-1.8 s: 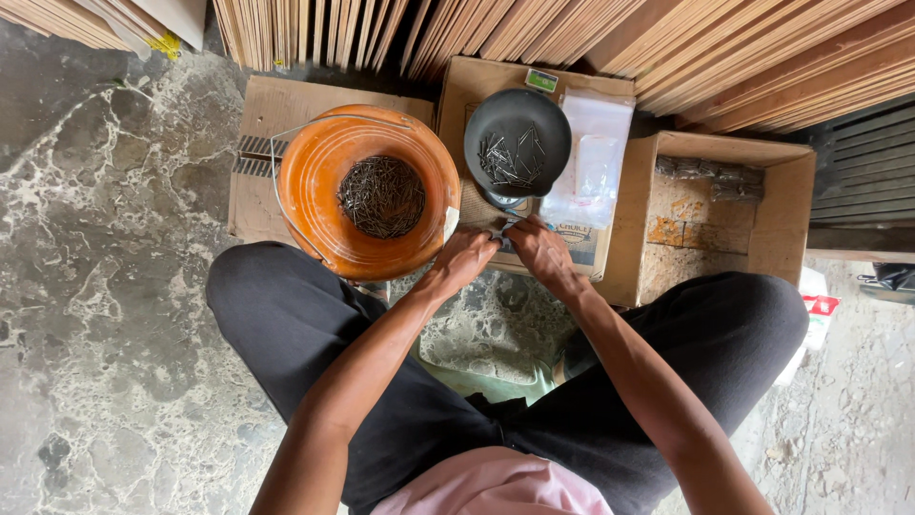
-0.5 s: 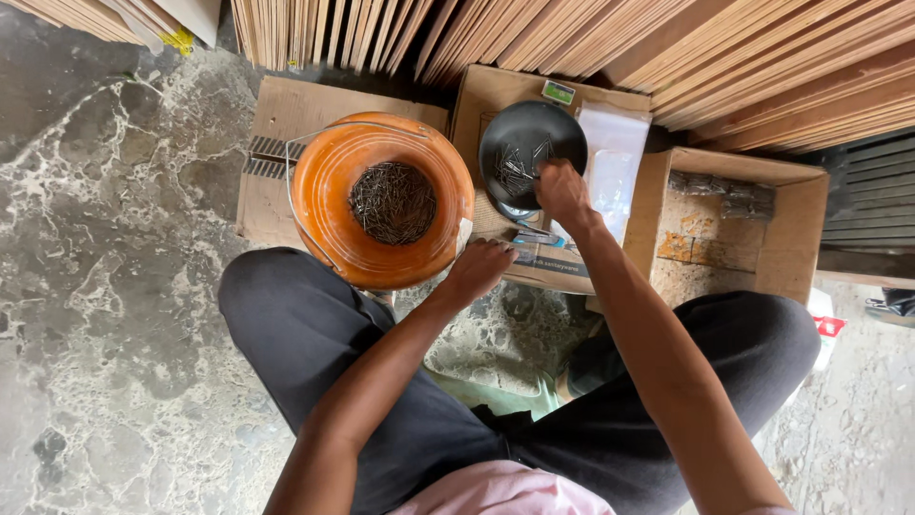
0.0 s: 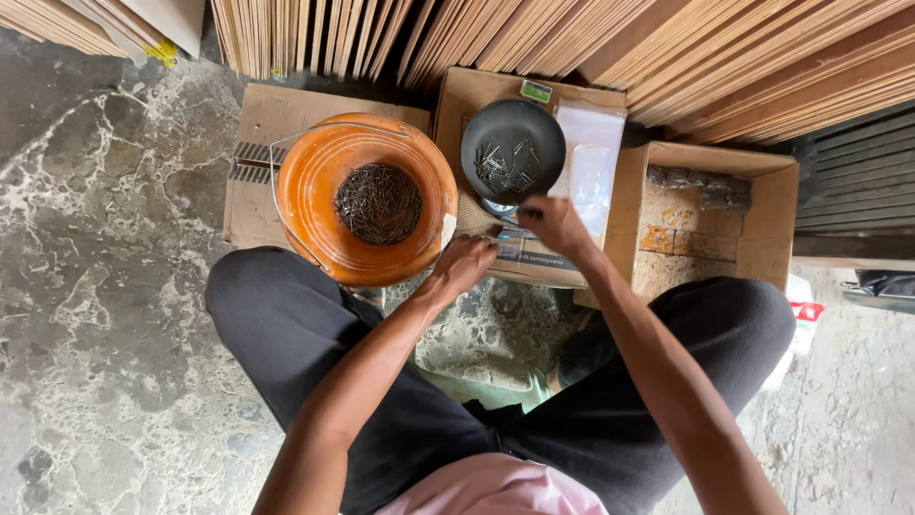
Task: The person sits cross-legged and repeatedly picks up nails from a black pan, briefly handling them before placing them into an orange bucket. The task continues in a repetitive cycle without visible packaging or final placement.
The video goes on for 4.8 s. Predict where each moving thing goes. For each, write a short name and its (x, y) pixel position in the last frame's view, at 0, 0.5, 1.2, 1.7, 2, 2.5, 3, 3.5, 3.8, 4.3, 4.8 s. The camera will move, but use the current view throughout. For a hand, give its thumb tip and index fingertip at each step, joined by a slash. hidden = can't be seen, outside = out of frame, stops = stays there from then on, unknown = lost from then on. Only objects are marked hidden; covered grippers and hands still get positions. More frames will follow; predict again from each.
left hand: (485, 275)/(493, 277) (481, 265)/(488, 262) (484, 260)/(490, 261) (484, 260)/(492, 256) (482, 263)/(489, 257) (478, 272)/(485, 268) (479, 270)/(487, 266) (487, 262)/(492, 260) (486, 265)/(490, 266) (484, 264)/(491, 257) (487, 259)/(492, 257)
right hand: (517, 218)/(519, 219) (511, 257)/(514, 255) (506, 254)/(507, 252) (509, 251)/(507, 247) (513, 252)/(509, 249) (511, 256)/(508, 253) (515, 248)/(510, 245) (508, 253)/(503, 245) (506, 251)/(502, 246) stops

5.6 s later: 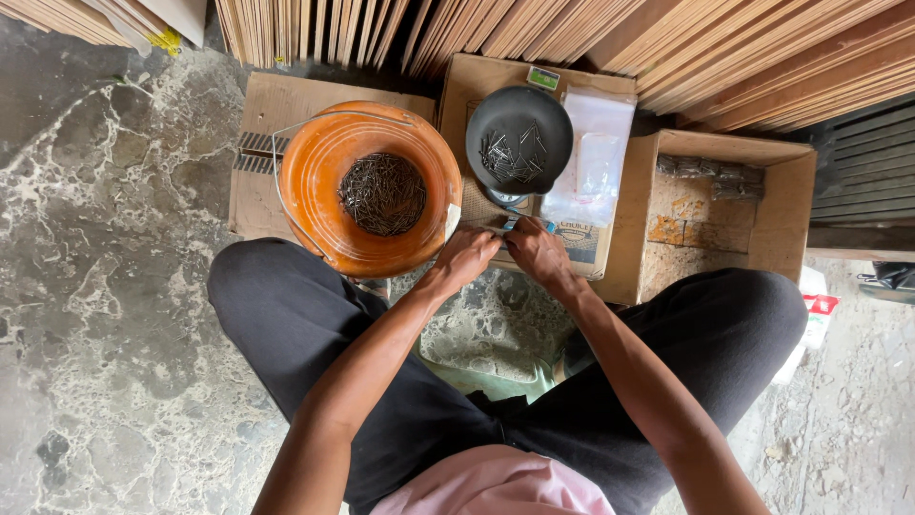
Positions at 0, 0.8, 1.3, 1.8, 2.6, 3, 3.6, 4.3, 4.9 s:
right hand: (509, 243)/(506, 242) (521, 243)/(517, 239) (520, 245)/(527, 240) (522, 244)/(511, 240) (518, 247)/(507, 231) (515, 234)/(508, 228) (514, 250)/(513, 247) (511, 176)/(520, 167) (516, 234)/(515, 232)

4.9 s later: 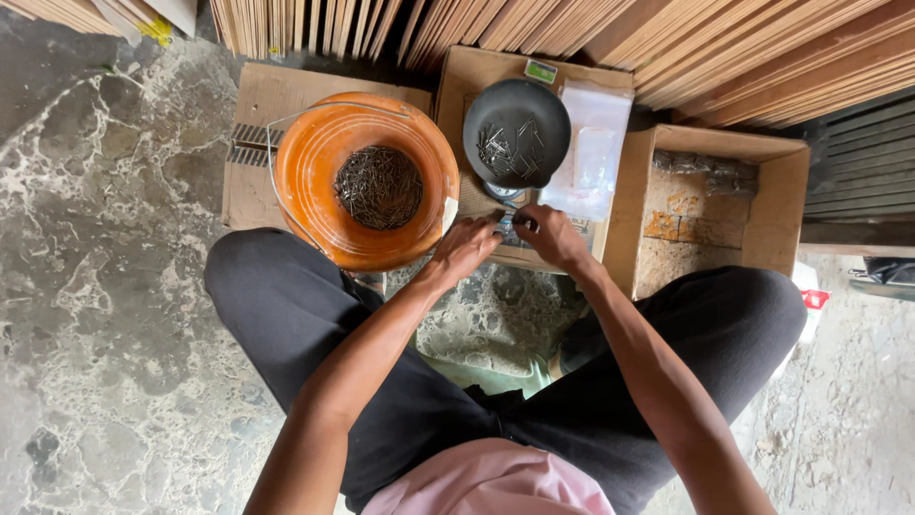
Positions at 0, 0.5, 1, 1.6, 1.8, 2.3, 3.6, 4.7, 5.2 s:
right hand: (514, 229)/(513, 227) (518, 236)/(516, 229) (516, 233)/(512, 230) (515, 232)/(514, 227) (528, 188)/(525, 186) (513, 173)/(514, 168) (523, 231)/(517, 229) (520, 233)/(515, 229) (521, 218)/(518, 215)

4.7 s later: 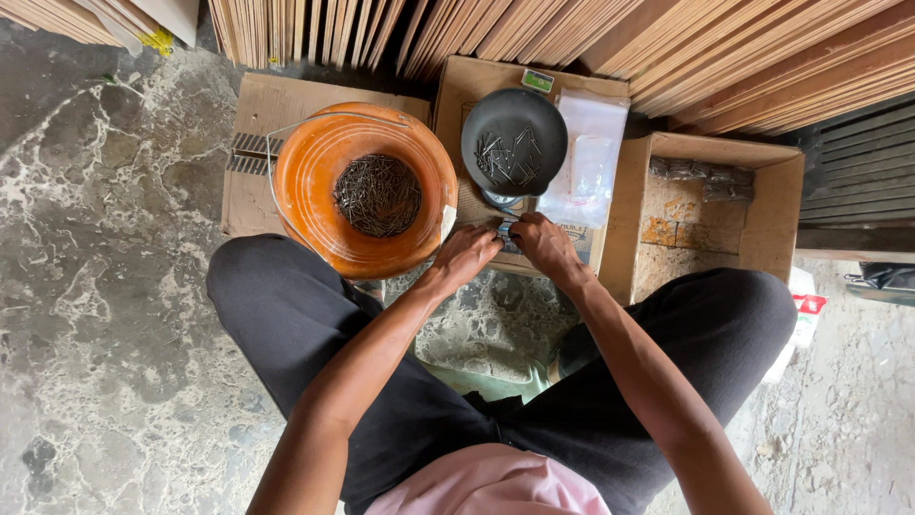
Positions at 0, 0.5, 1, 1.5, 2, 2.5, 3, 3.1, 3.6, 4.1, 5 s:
right hand: (516, 240)/(512, 236) (518, 226)/(514, 223) (522, 179)/(528, 167) (522, 167)/(528, 164) (512, 241)/(511, 237) (515, 242)/(511, 236) (513, 243)/(509, 239) (513, 241)/(508, 238) (511, 236)/(511, 232) (505, 239)/(501, 238) (513, 240)/(505, 238)

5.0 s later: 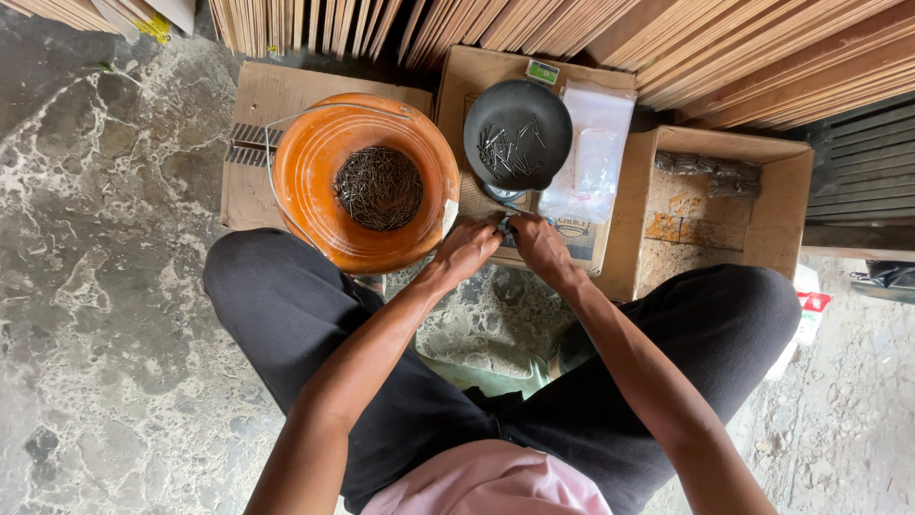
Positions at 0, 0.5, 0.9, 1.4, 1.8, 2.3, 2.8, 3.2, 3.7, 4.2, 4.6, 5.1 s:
left hand: (489, 250)/(494, 251) (497, 243)/(501, 244) (477, 247)/(486, 249) (483, 237)/(494, 235) (484, 234)/(490, 236) (484, 235)/(491, 238) (486, 237)/(491, 234) (484, 236)/(492, 232) (484, 236)/(487, 240) (484, 241)/(492, 243) (482, 252)/(486, 253) (480, 256)/(485, 256)
right hand: (516, 234)/(508, 232) (520, 234)/(511, 234) (524, 239)/(517, 234) (519, 232)/(511, 232) (522, 234)/(513, 232) (520, 237)/(513, 237) (516, 248)/(504, 237) (527, 186)/(531, 189) (503, 181)/(523, 171) (512, 197)/(523, 195) (517, 241)/(523, 236) (517, 237)/(513, 232)

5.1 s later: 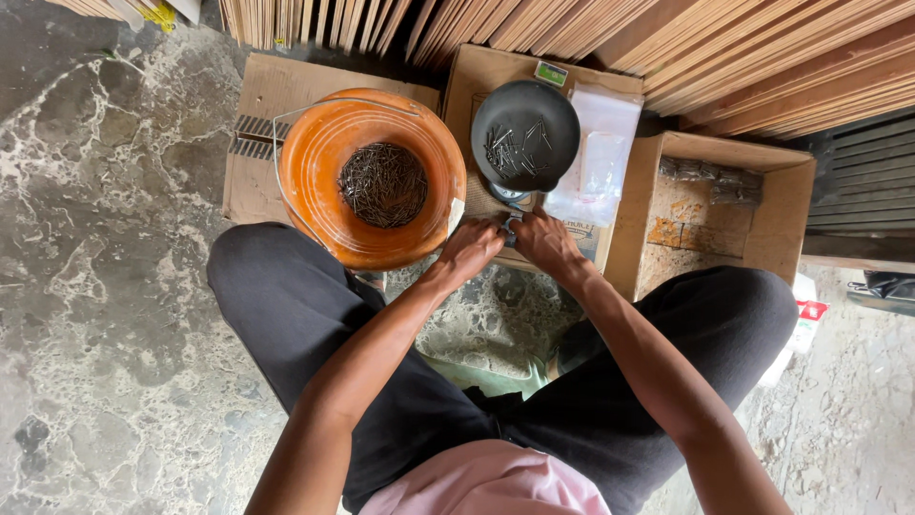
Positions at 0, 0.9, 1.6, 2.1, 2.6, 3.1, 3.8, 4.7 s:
left hand: (484, 254)/(489, 255) (489, 244)/(496, 244) (494, 231)/(495, 238) (495, 234)/(500, 236) stops
right hand: (521, 237)/(517, 232) (522, 235)/(517, 236) (523, 176)/(533, 171) (537, 175)/(535, 171) (518, 224)/(516, 222) (524, 228)/(523, 227) (521, 225)/(518, 224) (519, 230)/(515, 233)

